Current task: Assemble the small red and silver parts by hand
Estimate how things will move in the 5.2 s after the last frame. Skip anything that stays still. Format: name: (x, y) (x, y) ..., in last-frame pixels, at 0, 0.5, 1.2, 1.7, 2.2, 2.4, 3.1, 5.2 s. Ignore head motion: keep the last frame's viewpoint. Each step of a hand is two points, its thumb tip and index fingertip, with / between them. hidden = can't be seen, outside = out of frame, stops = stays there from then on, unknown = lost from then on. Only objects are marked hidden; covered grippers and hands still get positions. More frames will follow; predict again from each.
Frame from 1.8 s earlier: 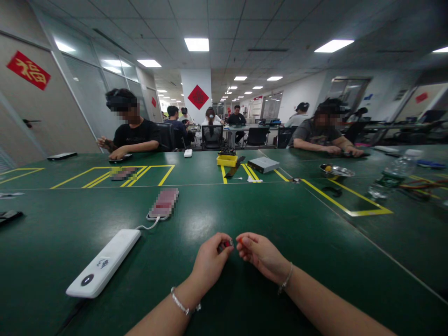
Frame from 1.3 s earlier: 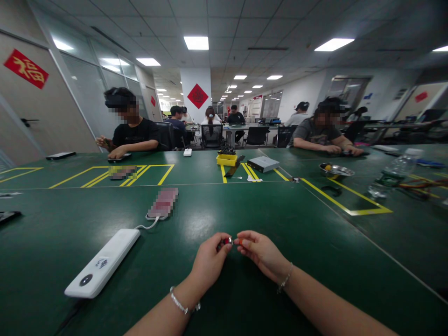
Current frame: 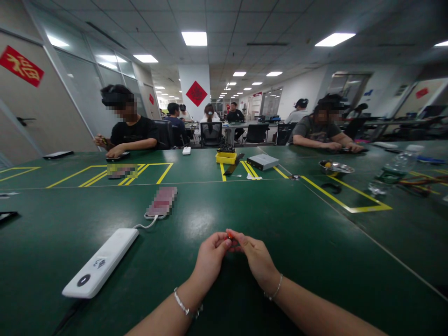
small red plastic part: (230, 235) (229, 237) (304, 223) (340, 216) (356, 225) (363, 229) (394, 246) (394, 246)
small silver and dark part: (229, 239) hidden hidden hidden hidden hidden (394, 250) hidden
left hand: (232, 241)/(235, 239) (231, 240)/(233, 241) (238, 249)/(237, 253) (221, 240)/(222, 234) (217, 241)/(220, 237) (217, 241)/(221, 237) (229, 253)/(233, 236) (227, 256)/(233, 243)
right hand: (238, 233)/(226, 231) (232, 245)/(225, 234) (234, 259)/(224, 248) (327, 214)/(333, 216) (372, 240)/(378, 241) (376, 243)/(388, 244) (231, 264)/(224, 243) (350, 217)/(349, 220)

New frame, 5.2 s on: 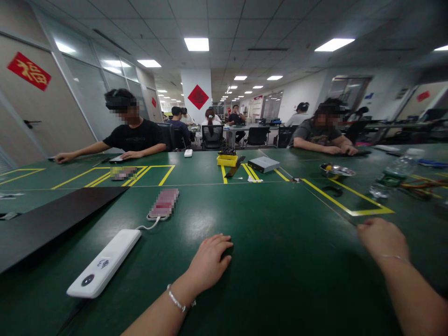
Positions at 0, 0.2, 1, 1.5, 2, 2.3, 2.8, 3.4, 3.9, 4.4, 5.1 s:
small red plastic part: (395, 249) (395, 249) hidden hidden hidden (241, 243) (242, 245) (241, 245) (238, 241) (237, 241) hidden
small silver and dark part: hidden (269, 227) (228, 242) (230, 243) (230, 248) (229, 245) (233, 243) (233, 245) (232, 245) (230, 245) hidden
left hand: (228, 258)/(235, 245) (237, 260)/(236, 244) (226, 242)/(229, 241) (228, 245)/(229, 243) (231, 251)/(230, 245) (229, 244)/(232, 246) (228, 245)/(232, 243) (228, 252)/(230, 247) (230, 250)/(231, 247) (228, 248)/(229, 246) (223, 244)/(223, 240)
right hand: (351, 220)/(351, 224) (274, 226)/(270, 226) (366, 237)/(367, 234) (341, 228)/(338, 230) (310, 227)/(308, 226) (240, 241)/(239, 240) (240, 246)/(237, 242) (241, 248)/(238, 243) (237, 246)/(232, 241) (237, 246)/(231, 241) (333, 219)/(330, 219)

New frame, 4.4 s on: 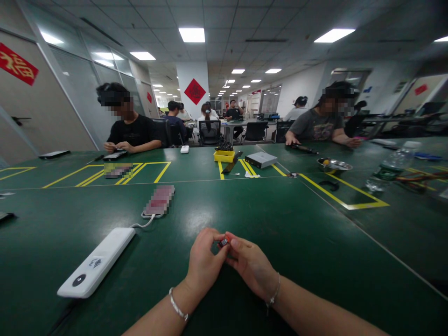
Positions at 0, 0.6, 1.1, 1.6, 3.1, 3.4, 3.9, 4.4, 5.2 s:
small red plastic part: (229, 238) hidden hidden hidden hidden hidden hidden hidden (384, 238)
left hand: (224, 244)/(225, 242) (219, 241)/(219, 236) (221, 243)/(222, 240) (221, 243)/(222, 236) (224, 254)/(228, 240) (224, 253)/(228, 240) (224, 254)/(229, 241) (224, 253)/(228, 240) (219, 240)/(220, 238)
right hand: (232, 242)/(226, 237) (329, 213)/(326, 213) unknown

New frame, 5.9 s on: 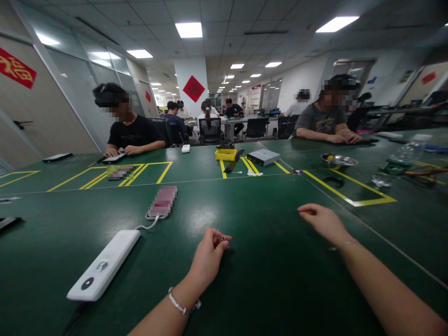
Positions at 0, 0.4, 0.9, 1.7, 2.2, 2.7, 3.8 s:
small red plastic part: (298, 230) (235, 227) (237, 234) (233, 236) (231, 238) hidden hidden
left hand: (225, 242)/(222, 238) (224, 239)/(228, 230) (225, 242)/(227, 235) (228, 243)/(228, 240) (229, 244)/(228, 243) (220, 242)/(222, 235) (223, 249)/(226, 242)
right hand: (303, 216)/(300, 214) (237, 222)/(233, 228) (240, 229)/(237, 233) (238, 232)/(229, 236) (232, 237)/(229, 242) (288, 208)/(287, 209) (355, 216)/(365, 212)

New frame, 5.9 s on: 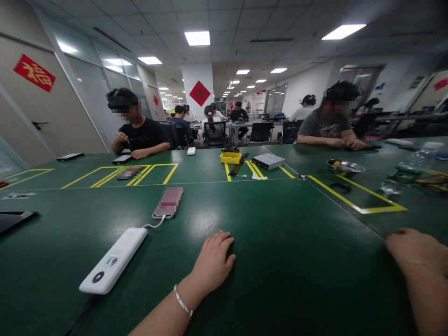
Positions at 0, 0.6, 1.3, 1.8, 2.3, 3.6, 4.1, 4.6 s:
small red plastic part: hidden (400, 241) (310, 233) (258, 229) (242, 236) (238, 238) hidden hidden
small silver and dark part: hidden (238, 248) (226, 240) (229, 239) (229, 237) (234, 242) hidden hidden
left hand: (232, 256)/(236, 239) (239, 258)/(241, 248) (222, 240)/(227, 237) (228, 242)/(229, 235) (229, 241)/(234, 234) (235, 248)/(236, 243) (225, 242)/(226, 233) (227, 246)/(230, 241)

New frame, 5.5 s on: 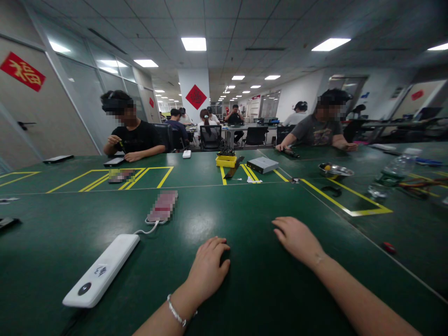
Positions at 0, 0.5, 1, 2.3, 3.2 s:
small silver and dark part: (391, 251) hidden hidden hidden (227, 249)
left hand: (226, 262)/(230, 250) (226, 262)/(231, 251) (226, 262)/(231, 250) (235, 264)/(235, 248) (228, 250)/(230, 246)

